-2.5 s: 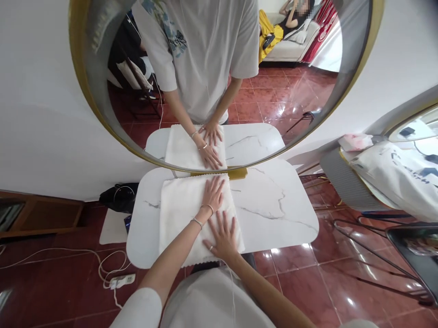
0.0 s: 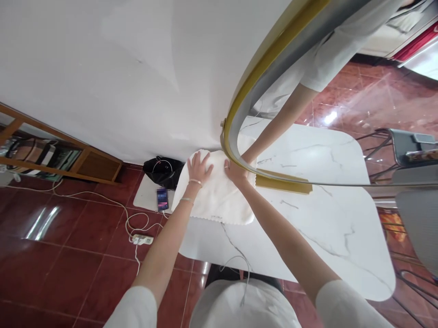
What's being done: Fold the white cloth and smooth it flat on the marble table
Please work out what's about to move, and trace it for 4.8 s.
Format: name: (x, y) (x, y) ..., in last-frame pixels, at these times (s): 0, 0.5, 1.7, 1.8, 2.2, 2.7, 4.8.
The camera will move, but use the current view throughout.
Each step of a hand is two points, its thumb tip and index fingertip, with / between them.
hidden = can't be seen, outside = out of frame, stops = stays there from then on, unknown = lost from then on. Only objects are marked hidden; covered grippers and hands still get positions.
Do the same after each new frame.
white cloth: (215, 189) (210, 201) (215, 220) (223, 222) (258, 219) (229, 221) hidden
left hand: (212, 167)/(208, 156) (196, 212)/(187, 197) (201, 241)/(194, 225) (208, 239)/(202, 223) (254, 201)/(251, 187) (223, 203)/(222, 191) unknown
right hand: (227, 160)/(231, 161) (210, 194)/(207, 185) (213, 274)/(206, 248) (219, 272)/(213, 245) (256, 252)/(254, 228) (233, 261)/(228, 234) unknown

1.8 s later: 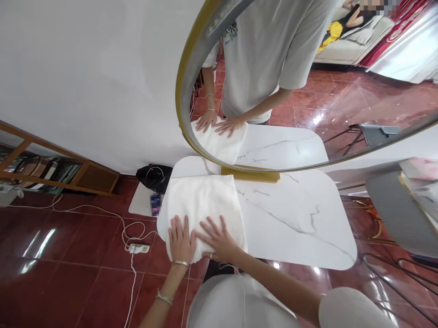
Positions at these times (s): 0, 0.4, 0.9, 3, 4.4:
white cloth: (205, 214) (235, 209) (209, 212) (322, 123) (329, 70)
left hand: (191, 230)/(186, 216) (232, 194)/(229, 182) (205, 198)/(204, 187) unknown
right hand: (201, 258)/(195, 233) (234, 239)/(232, 217) (213, 247)/(207, 223) outside/(334, 101) outside

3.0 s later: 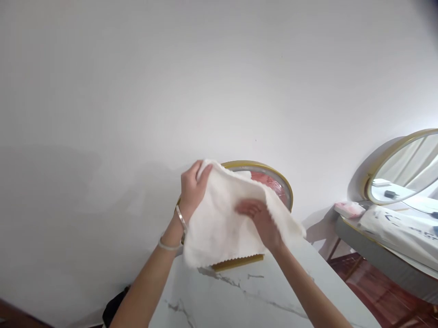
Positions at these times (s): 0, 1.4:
white cloth: (233, 215) (235, 193)
left hand: (211, 165)/(209, 173) (220, 159)/(221, 167)
right hand: (266, 206)/(241, 202) (244, 175)/(251, 161)

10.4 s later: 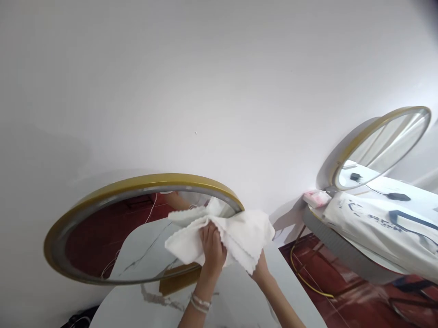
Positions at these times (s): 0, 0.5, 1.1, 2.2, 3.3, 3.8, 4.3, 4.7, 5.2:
white cloth: (224, 235) (238, 288) (229, 299) (229, 306) (238, 298) (279, 299) (309, 298) (299, 273) outside
left hand: (219, 235)/(223, 231) (219, 309)/(214, 296) (243, 309)/(246, 317) (236, 323)/(242, 316) (229, 325)/(228, 309) (224, 321)/(227, 315) (254, 322)/(254, 320) (243, 288)/(238, 290) outside

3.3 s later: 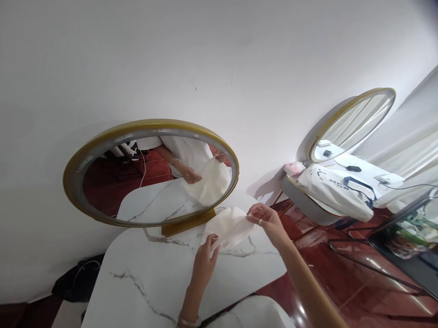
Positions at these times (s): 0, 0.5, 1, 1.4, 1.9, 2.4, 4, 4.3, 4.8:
white cloth: (227, 228) (257, 221) (277, 220) (273, 205) (288, 239) (264, 258) (237, 229) (241, 237) (239, 220)
left hand: (219, 246)/(218, 238) (217, 238)/(219, 237) (238, 238)/(238, 238) (233, 215)/(228, 219) (227, 271)/(222, 281) (220, 232)/(222, 231) (222, 208)/(220, 206) (227, 228)/(224, 217) (229, 212)/(225, 204)
right hand: (248, 217)/(251, 214) (292, 189)/(297, 187) (308, 182)/(312, 179) (308, 170)/(313, 167) (344, 218)/(350, 212) (273, 206)/(278, 206) (225, 209)/(224, 200) (237, 228)/(234, 215) (240, 203)/(239, 195)

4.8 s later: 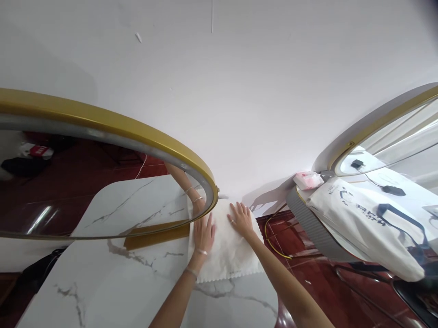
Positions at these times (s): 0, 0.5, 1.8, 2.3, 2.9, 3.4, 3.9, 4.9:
white cloth: (224, 239) (224, 260) (222, 242) (212, 283) (210, 281) (181, 293) (167, 288) (155, 292)
left hand: (214, 227)/(211, 215) (209, 275)/(209, 257) (219, 270)/(215, 247) (193, 282)/(189, 266) (192, 244)/(194, 230) (183, 251)/(176, 235) (197, 248)/(200, 231) (200, 256)/(201, 236)
right hand: (230, 216)/(231, 205) (233, 255)/(235, 235) (231, 260)/(232, 239) (224, 302)/(224, 275) (222, 302)/(223, 274) outside/(186, 298) outside/(178, 296) outside/(166, 301)

